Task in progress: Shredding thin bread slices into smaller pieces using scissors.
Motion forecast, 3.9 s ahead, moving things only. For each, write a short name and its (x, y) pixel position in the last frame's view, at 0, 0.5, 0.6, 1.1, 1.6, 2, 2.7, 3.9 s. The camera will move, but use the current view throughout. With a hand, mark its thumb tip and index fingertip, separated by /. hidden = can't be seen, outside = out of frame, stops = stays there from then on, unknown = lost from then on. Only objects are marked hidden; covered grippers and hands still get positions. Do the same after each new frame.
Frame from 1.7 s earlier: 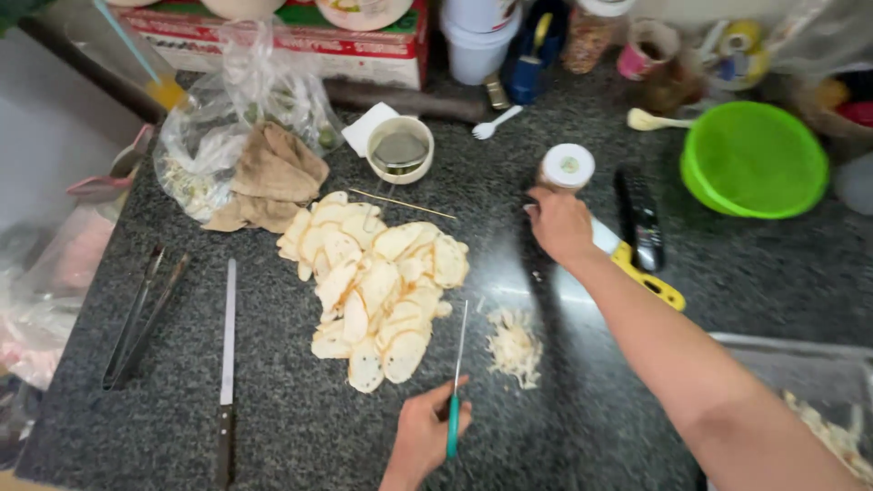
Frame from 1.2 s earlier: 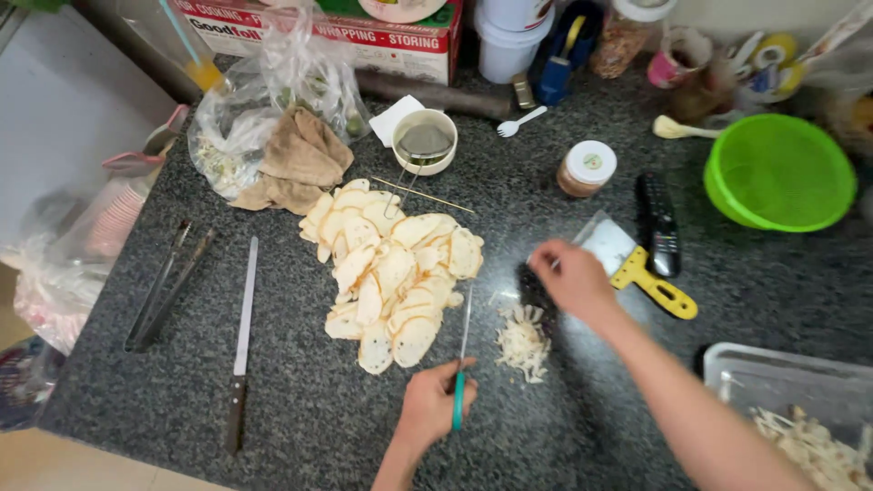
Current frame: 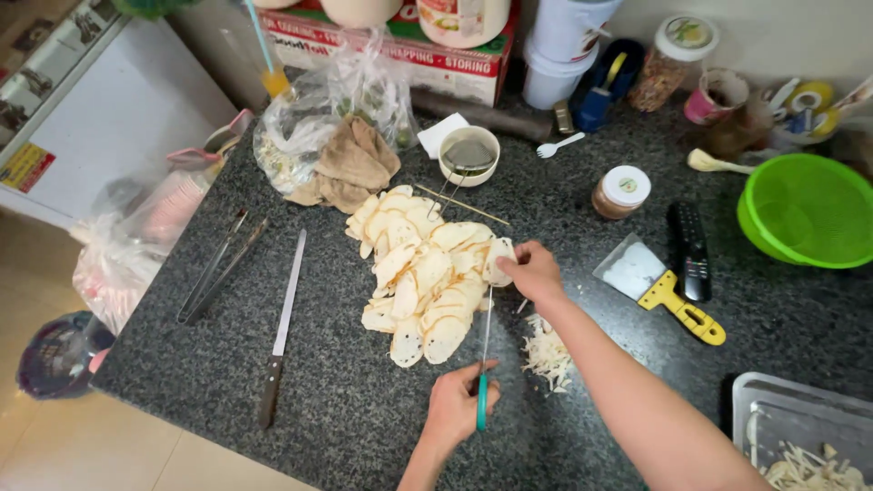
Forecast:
teal-handled scissors: (484, 363) (454, 362) (457, 361) (484, 341) (489, 333) (488, 333) (489, 330) (481, 331)
small stack of thin bread slices: (499, 262) (530, 306) (533, 316) (531, 333) (536, 324) stops
left hand: (491, 394)/(495, 372) (459, 389)/(459, 368) (461, 390)/(459, 367) (486, 371)/(480, 344) (494, 365)/(490, 347) (495, 364)/(491, 347) (496, 362)/(490, 340) (489, 362)/(483, 346)
right hand: (503, 263)/(514, 262) (532, 295)/(528, 285) (528, 299)/(524, 294) (513, 298)/(510, 300) (512, 291)/(513, 290) stops

